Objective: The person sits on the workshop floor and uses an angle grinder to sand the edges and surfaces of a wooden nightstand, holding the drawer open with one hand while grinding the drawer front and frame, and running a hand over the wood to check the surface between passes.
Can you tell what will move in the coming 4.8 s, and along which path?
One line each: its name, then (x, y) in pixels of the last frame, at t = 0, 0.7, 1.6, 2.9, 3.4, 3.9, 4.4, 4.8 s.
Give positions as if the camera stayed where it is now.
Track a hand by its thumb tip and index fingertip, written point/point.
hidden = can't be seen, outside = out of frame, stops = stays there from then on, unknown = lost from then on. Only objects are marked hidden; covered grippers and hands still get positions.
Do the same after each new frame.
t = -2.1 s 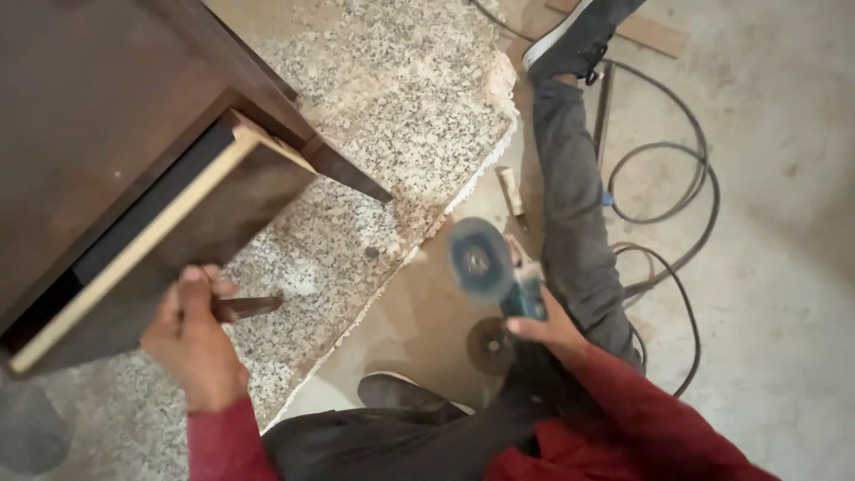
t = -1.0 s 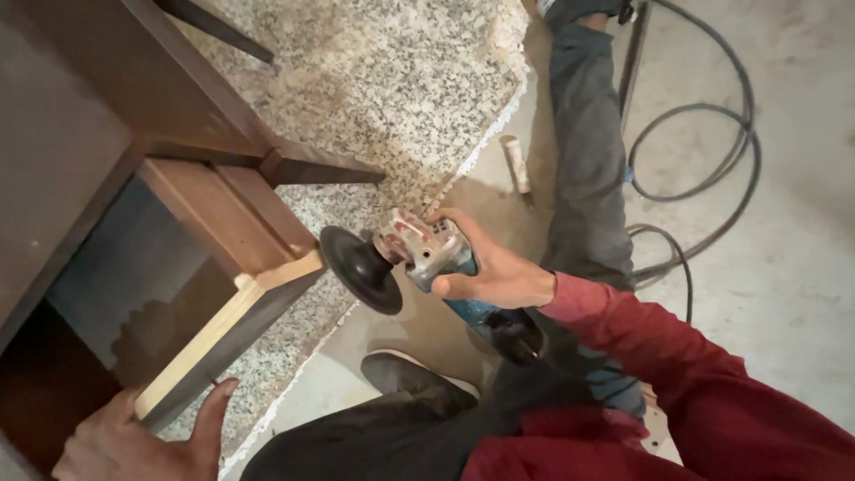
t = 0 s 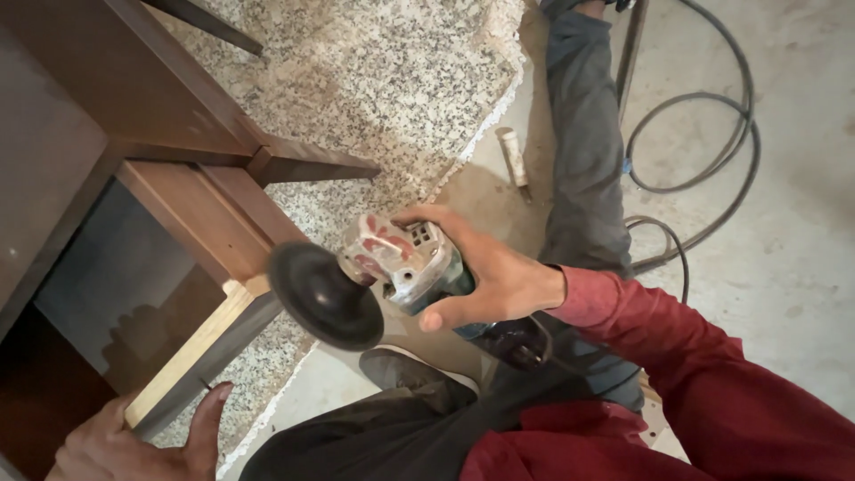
teal angle grinder with sanding disc: (438, 281) (449, 283) (450, 284) (478, 263) (476, 251) (475, 255) stops
wooden nightstand drawer: (134, 301) (131, 298) (131, 301) (97, 305) (81, 234) (97, 217) (106, 202) (96, 199)
left hand: (218, 400)/(152, 393) (202, 408)/(155, 388) (201, 406)/(151, 392) (185, 375)/(162, 378) (125, 275)/(149, 284) (62, 222)/(110, 242) (90, 235)/(135, 246) (73, 237)/(118, 251)
right hand: (430, 326)/(407, 211) (435, 314)/(419, 217) (436, 312)/(420, 214) (459, 267)/(483, 227) (462, 262)/(480, 207) (462, 272)/(478, 217) stops

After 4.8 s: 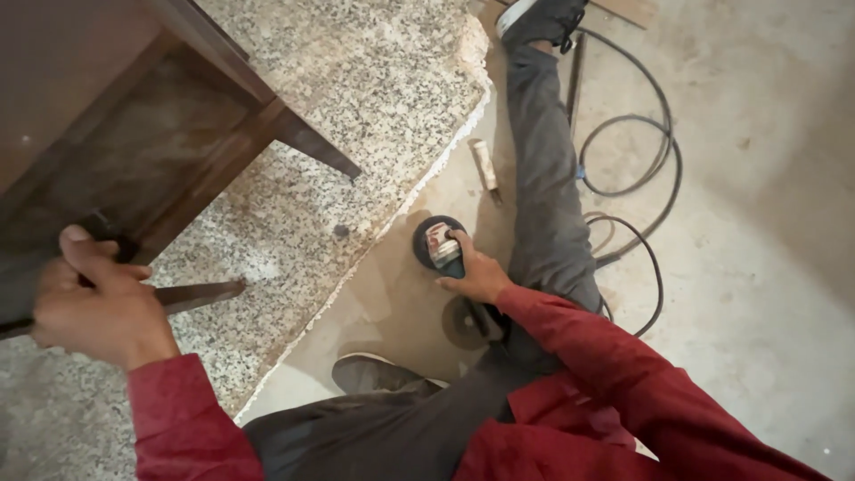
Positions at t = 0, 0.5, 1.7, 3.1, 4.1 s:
teal angle grinder with sanding disc: (454, 270) (454, 265) (408, 299) (303, 419) (268, 464)
wooden nightstand drawer: (107, 187) (120, 179) (120, 179) (120, 179) (128, 153)
left hand: (72, 231)/(111, 249) (177, 289)/(192, 315) (337, 317)/(331, 332) (273, 411)/(291, 400) (237, 455)/(266, 432)
right hand: (439, 283)/(454, 230) (439, 281)/(454, 227) (417, 337)/(410, 299) (230, 200)/(238, 200) (180, 161)/(203, 156)

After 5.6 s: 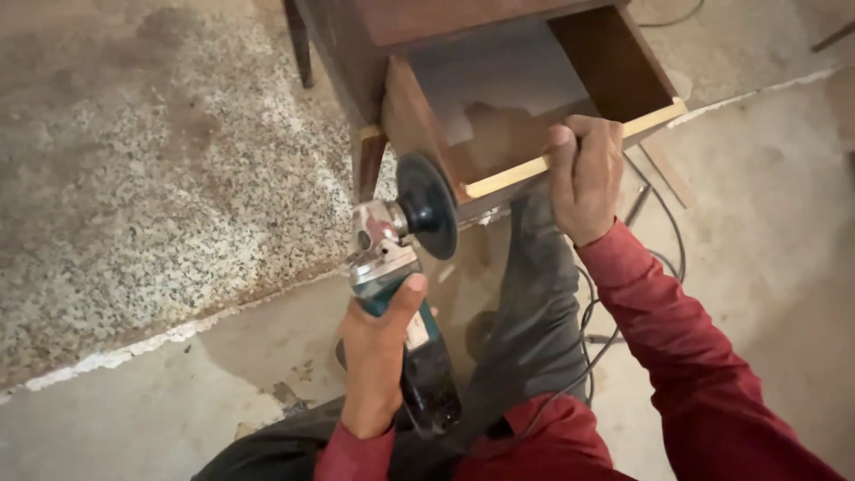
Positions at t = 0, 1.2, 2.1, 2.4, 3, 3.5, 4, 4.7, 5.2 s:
wooden nightstand drawer: (528, 107) (508, 106) (509, 101) (507, 97) (500, 96) stops

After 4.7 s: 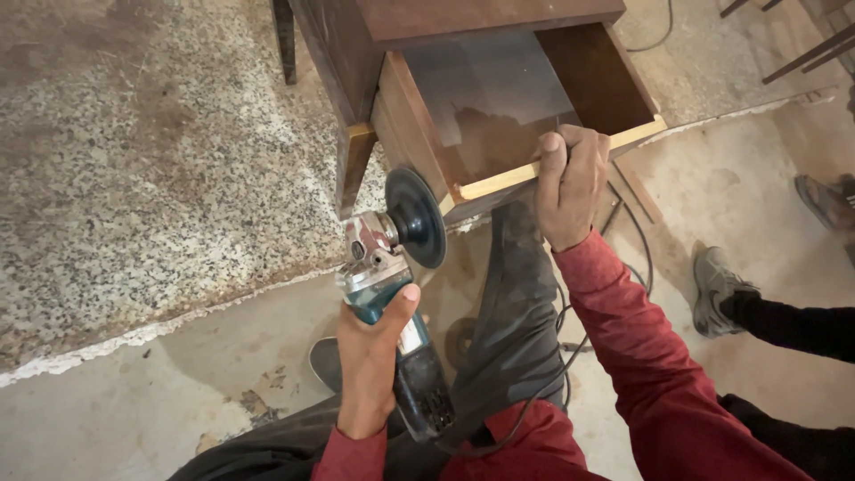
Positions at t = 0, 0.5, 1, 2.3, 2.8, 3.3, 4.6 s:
teal angle grinder with sanding disc: (387, 307) (393, 302) (389, 306) hidden hidden (157, 328) (186, 373)
wooden nightstand drawer: (513, 112) (513, 113) (510, 105) (511, 114) (490, 69) (469, 61) (463, 64)
right hand: (554, 137)/(553, 141) (552, 138)/(553, 142) (553, 136)/(554, 141) (524, 231)/(533, 228) (492, 163)/(506, 161) (475, 136)/(490, 135) (425, 339)/(418, 328)

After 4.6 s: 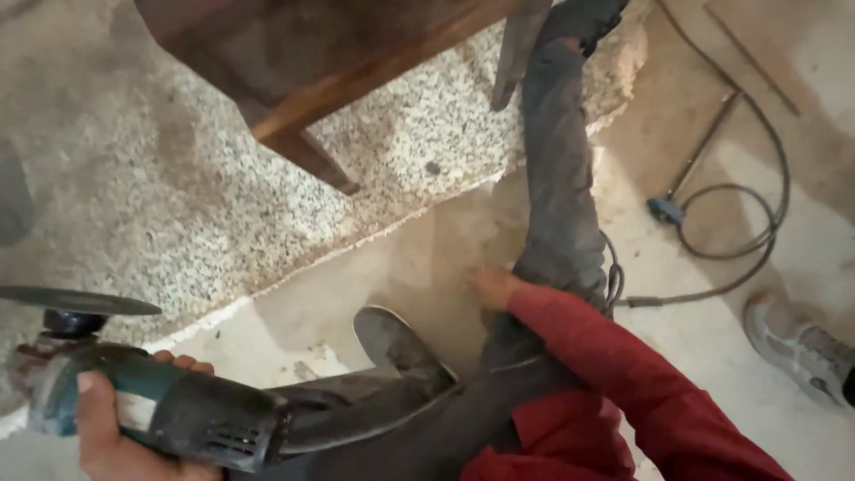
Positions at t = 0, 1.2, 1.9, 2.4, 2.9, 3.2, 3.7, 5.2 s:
teal angle grinder with sanding disc: (134, 398) hidden (359, 343) (367, 351) (385, 340) (385, 345) (389, 349) (343, 352)
wooden nightstand drawer: (354, 33) (354, 33) (354, 33) (354, 33) (354, 33) (354, 33) (354, 33) (433, 26)
thin metal nail: hidden hidden hidden hidden (417, 66) (403, 10) (404, 8) hidden
right hand: (470, 302)/(463, 290) (394, 380)/(372, 380) (405, 425)/(398, 413) (401, 408)/(401, 402) (419, 83)/(419, 76) (410, 22)/(410, 17) (419, 20)/(425, 23) (471, 113)/(481, 20)

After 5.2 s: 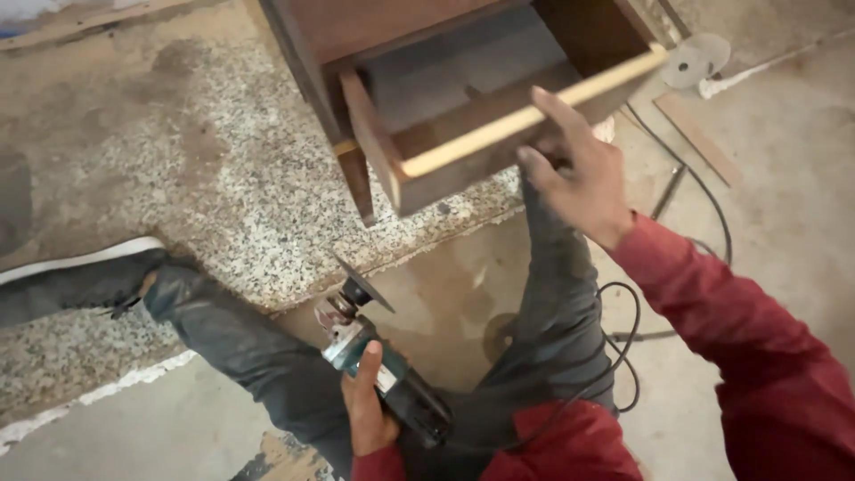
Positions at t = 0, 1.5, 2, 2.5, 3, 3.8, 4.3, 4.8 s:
teal angle grinder with sanding disc: (374, 367) (373, 334) stops
wooden nightstand drawer: (494, 87) (494, 120) (491, 113) (491, 115) (490, 112) (487, 104) stops
left hand: (370, 348)/(374, 341) (386, 318)/(391, 306) (384, 318)/(385, 299) (389, 321)/(391, 306) (390, 321)/(394, 306) (393, 323)/(398, 309) (392, 317)/(393, 299) (390, 320)/(391, 302)
right hand: (524, 153)/(547, 86) (541, 194)/(560, 142) (541, 193)/(559, 139) (543, 190)/(560, 139) (543, 187)/(561, 132) stops

